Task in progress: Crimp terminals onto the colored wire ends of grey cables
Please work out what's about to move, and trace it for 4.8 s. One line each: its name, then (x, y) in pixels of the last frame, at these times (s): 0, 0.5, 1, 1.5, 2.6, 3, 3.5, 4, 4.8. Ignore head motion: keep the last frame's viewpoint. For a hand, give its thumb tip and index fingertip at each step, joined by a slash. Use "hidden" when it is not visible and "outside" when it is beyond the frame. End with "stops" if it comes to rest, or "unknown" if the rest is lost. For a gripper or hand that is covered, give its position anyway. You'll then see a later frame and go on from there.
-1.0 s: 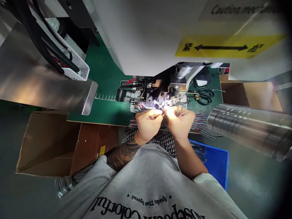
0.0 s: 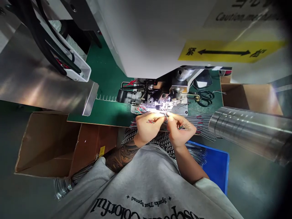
bunch of grey cables with colored wire ends: (179, 123) (177, 121) (176, 117) (174, 119) (178, 123) (177, 124) (178, 120) (177, 119) (180, 117)
left hand: (163, 115)/(165, 118) (163, 114)/(165, 119) (162, 112)/(164, 118) (162, 113)/(161, 121) (161, 122)/(159, 120) (157, 123)/(155, 124) (163, 121)/(160, 122) (162, 120)/(164, 122) (162, 117)/(164, 117)
right hand: (168, 115)/(166, 117) (165, 114)/(167, 121) (163, 111)/(167, 119) (162, 113)/(161, 117) (167, 117)/(166, 120) (167, 118)/(169, 122) (165, 114)/(165, 116) (164, 113)/(166, 116) (164, 111)/(170, 123)

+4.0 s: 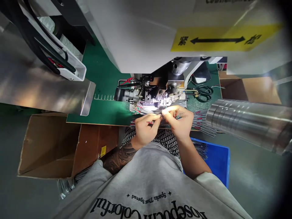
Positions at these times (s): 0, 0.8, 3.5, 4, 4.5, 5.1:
bunch of grey cables with colored wire ends: (175, 115) (179, 113) (176, 111) (178, 115) (177, 108) (177, 115)
left hand: (160, 117)/(163, 119) (161, 114)/(162, 114) (161, 111)/(161, 118) (163, 113)/(163, 117) (164, 110)/(157, 121) (163, 112)/(157, 122)
right hand: (163, 110)/(164, 113) (162, 108)/(168, 120) unknown

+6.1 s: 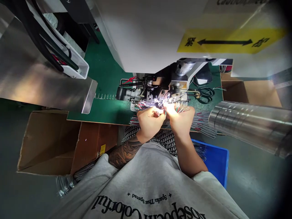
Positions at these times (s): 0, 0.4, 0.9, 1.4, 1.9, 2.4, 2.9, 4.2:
bunch of grey cables with colored wire ends: (177, 109) (177, 114) (178, 119) (177, 119) (172, 115) (174, 114) (171, 115) (175, 116)
left hand: (163, 110)/(159, 118) (164, 112)/(160, 119) (158, 119)/(159, 117) (160, 119)/(159, 122) (162, 117)/(158, 125) (163, 117)/(159, 122) (166, 120)/(158, 129) (164, 119)/(159, 127)
right hand: (163, 101)/(170, 114) (162, 107)/(167, 119) (167, 114)/(169, 118) (163, 113)/(164, 114) (158, 115)/(166, 119) (160, 112)/(163, 115) (157, 116)/(161, 118) (159, 113)/(161, 117)

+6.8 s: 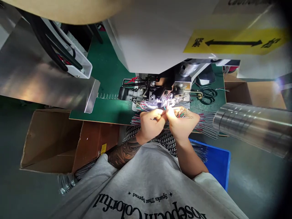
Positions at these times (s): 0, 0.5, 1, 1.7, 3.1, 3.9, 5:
left hand: (168, 113)/(165, 118) (169, 111)/(163, 120) (168, 111)/(165, 117) (169, 110)/(160, 121) (169, 111)/(159, 121) (171, 112)/(159, 122) (164, 120)/(161, 120)
right hand: (166, 105)/(170, 117) (168, 105)/(171, 116) (168, 106)/(168, 114) (165, 103)/(173, 117) (165, 103)/(171, 115) (165, 109)/(166, 113) (165, 112)/(168, 113)

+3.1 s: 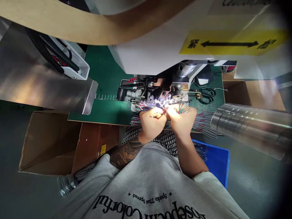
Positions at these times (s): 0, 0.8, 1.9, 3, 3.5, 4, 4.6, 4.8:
bunch of grey cables with colored wire ends: (180, 110) (178, 114) (179, 118) (177, 116) (178, 116) stops
left hand: (168, 111)/(158, 122) (170, 112)/(158, 123) (163, 120)/(160, 120) (162, 118)/(163, 119) (163, 117)/(165, 119) (165, 112)/(167, 115) stops
right hand: (164, 103)/(170, 116) (164, 109)/(165, 114) (164, 113)/(167, 114) (159, 115)/(164, 118) (162, 112)/(164, 116) (166, 105)/(170, 115) (166, 105)/(168, 115) (165, 106)/(167, 115)

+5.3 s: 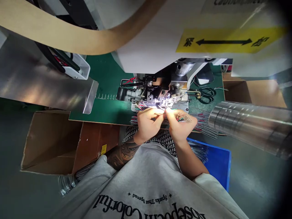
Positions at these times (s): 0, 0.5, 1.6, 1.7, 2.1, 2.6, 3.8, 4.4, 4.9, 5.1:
bunch of grey cables with colored wire ends: (181, 118) (179, 111) (179, 110) (179, 110) (179, 110) (181, 115) (181, 120) (178, 116) (177, 112) (176, 113)
left hand: (164, 112)/(165, 116) (164, 110)/(163, 113) (167, 110)/(165, 115) (167, 110)/(165, 114) (165, 110)/(164, 113) (167, 111)/(165, 116) (166, 112)/(164, 117) (166, 110)/(160, 121) (166, 109)/(162, 118) (165, 109)/(162, 117)
right hand: (167, 108)/(168, 119) (165, 103)/(171, 116) (164, 104)/(169, 114) (164, 103)/(169, 114) (164, 102)/(169, 113) (166, 105)/(167, 115) (167, 113)/(166, 114) (164, 108)/(164, 112) (162, 107)/(165, 110) (161, 106)/(166, 112)

